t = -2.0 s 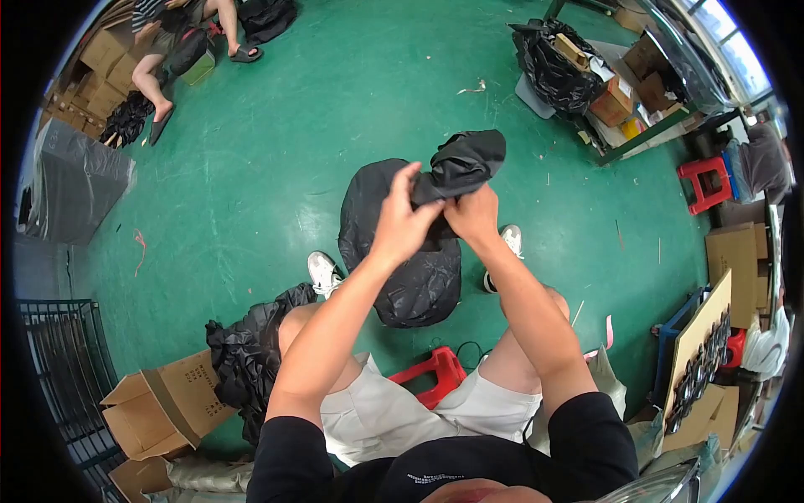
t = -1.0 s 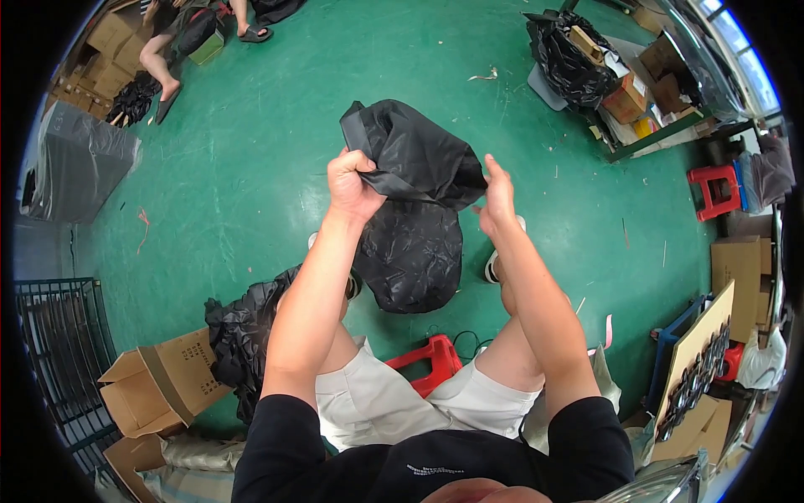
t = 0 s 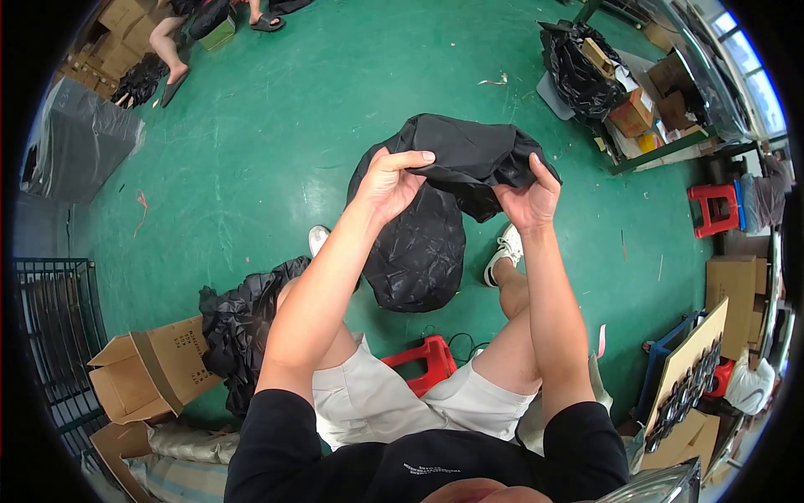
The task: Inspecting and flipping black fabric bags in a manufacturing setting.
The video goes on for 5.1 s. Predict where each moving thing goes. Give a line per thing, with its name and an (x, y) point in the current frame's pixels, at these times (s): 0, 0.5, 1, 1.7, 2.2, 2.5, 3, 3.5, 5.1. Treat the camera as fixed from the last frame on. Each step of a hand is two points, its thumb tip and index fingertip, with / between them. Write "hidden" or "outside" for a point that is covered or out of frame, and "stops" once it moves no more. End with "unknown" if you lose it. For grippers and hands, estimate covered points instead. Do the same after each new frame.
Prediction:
black fabric bag: (471, 157) (443, 134) (398, 151) (435, 204) (417, 215) (422, 234) (433, 245) (450, 226) (476, 169)
left hand: (427, 153)/(425, 141) (366, 127)/(355, 119) (354, 124)/(367, 115) (456, 149)/(460, 161) (420, 138)/(431, 166) (439, 172)/(449, 192) (447, 196)/(451, 202) (412, 139)/(433, 161) (375, 133)/(405, 115)
right hand: (534, 155)/(515, 135) (538, 158)/(515, 140) (475, 187)/(450, 191) (488, 166)/(490, 168) (488, 183)/(479, 156) (478, 213)/(445, 179) (485, 257)/(460, 210) (515, 186)/(481, 180) (576, 166)/(534, 141)

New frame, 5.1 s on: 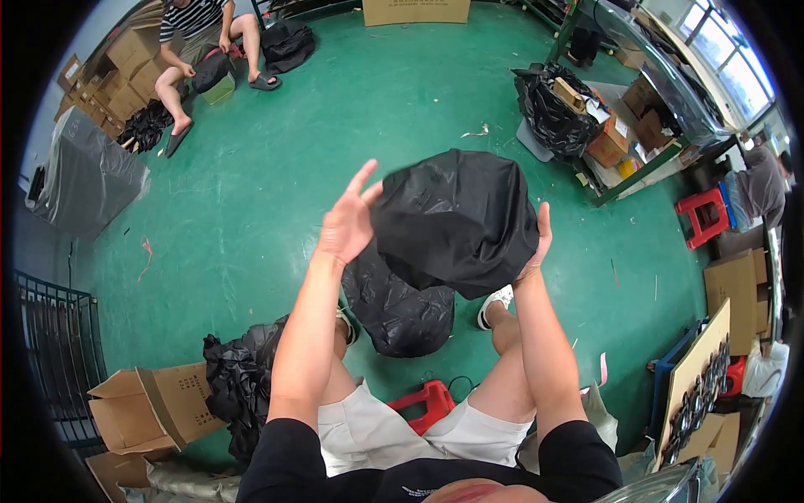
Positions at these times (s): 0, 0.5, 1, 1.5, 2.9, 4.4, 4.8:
black fabric bag: (455, 220) (461, 224) (435, 224) (443, 211) (445, 204) (430, 162) (388, 147)
left hand: (363, 195)/(388, 177) (409, 225)/(407, 190) (347, 176)/(383, 178) (379, 191)/(393, 183) (386, 200)/(392, 179) (363, 124)/(366, 129) (334, 162)/(339, 163)
right hand: (545, 205)/(505, 188) (535, 202)/(504, 188) (542, 199)/(504, 198) (525, 209)/(492, 196) (524, 199)/(509, 190) (507, 113)/(485, 111) (453, 156)/(443, 152)

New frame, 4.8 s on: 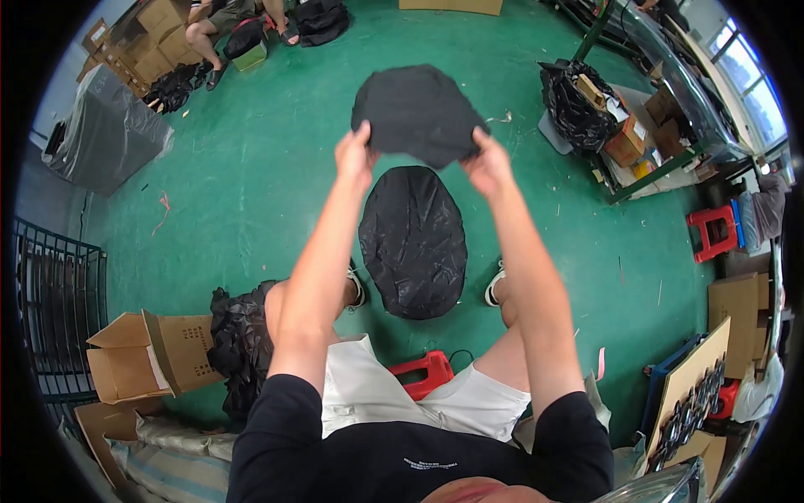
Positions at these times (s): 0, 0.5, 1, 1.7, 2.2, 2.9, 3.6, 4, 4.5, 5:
black fabric bag: (417, 116) (412, 223) (414, 232) (416, 235) (416, 236) (403, 259) stops
black fabric bag: hidden hidden hidden hidden hidden hidden hidden hidden (269, 343) (241, 338)
left hand: (366, 123)/(370, 124) (376, 235)/(378, 239) (378, 262)/(379, 267) (380, 270)/(378, 277) (383, 276)/(380, 277) outside outside (307, 285)/(314, 283) (271, 360)/(264, 363) (224, 345)/(227, 343)
right hand: (477, 129)/(468, 125) (452, 229)/(451, 237) (459, 267)/(454, 272) (464, 273)/(466, 274) (459, 276)/(463, 277) (531, 262)/(536, 253) (531, 247)/(538, 239) (540, 256)/(544, 256) (543, 274)/(546, 270) (536, 272)/(538, 270)

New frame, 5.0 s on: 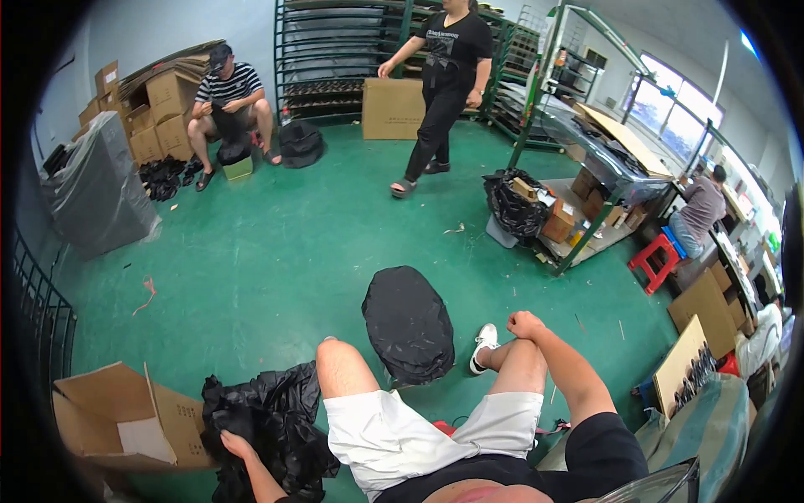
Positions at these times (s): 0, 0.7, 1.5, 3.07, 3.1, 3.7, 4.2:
black fabric bag: (239, 424) (394, 232) (420, 267) (438, 268) (438, 269) (437, 265) (431, 286)
left hand: (222, 428)/(223, 428) (349, 212)/(368, 201) (438, 261)/(431, 263) (407, 238)/(411, 244) (410, 239)/(412, 245) (399, 239)/(410, 246) (417, 246)/(428, 254)
right hand: (510, 326)/(510, 326) (451, 271)/(442, 257) (438, 276)/(425, 271) (473, 258)/(462, 252) (473, 258)/(462, 252) (473, 264)/(464, 250) (455, 270)/(443, 258)

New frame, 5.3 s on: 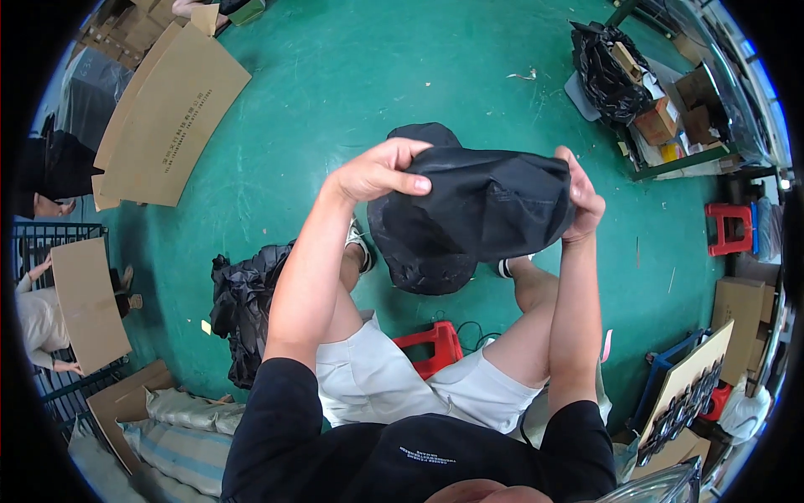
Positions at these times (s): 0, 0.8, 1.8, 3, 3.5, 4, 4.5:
black fabric bag: (484, 204) (474, 172) (487, 234) (458, 234) (479, 193) (493, 155) (486, 146)
left hand: (429, 186)/(447, 173) (381, 104)/(408, 104) (485, 206)/(498, 211) (424, 218)/(407, 211) (354, 120)/(389, 108) (372, 119)/(413, 103) (373, 102)/(426, 109)
right hand: (577, 182)/(564, 168) (583, 185)/(544, 141) (538, 241)/(529, 190) (532, 224)/(537, 209) (613, 221)/(538, 150) (637, 197)/(586, 131) (619, 173)/(577, 124)

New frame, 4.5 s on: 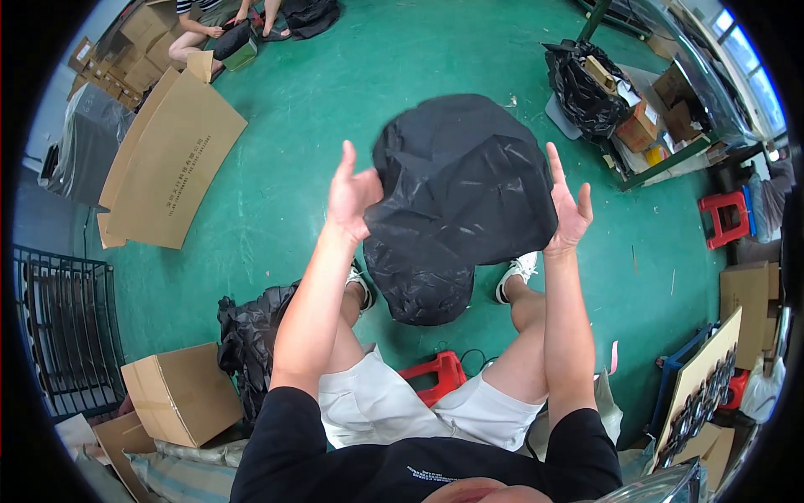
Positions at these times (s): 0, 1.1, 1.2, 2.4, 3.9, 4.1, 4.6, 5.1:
black fabric bag: (462, 180) (448, 174) (445, 175) (478, 202) (415, 224) stops
left hand: (357, 149)/(406, 150) (380, 167)/(371, 133) (381, 166)/(368, 134) (423, 175)/(397, 132) (382, 254)/(372, 252) (384, 260)/(377, 260) (393, 273)/(387, 289) (402, 275)/(395, 286)
right hand: (591, 186)/(549, 146) (565, 175)/(543, 154) (559, 174)/(540, 157) (546, 175)/(553, 151) (453, 260)/(456, 259) (459, 263)/(462, 263) (466, 271)/(472, 273) (474, 252)/(483, 258)

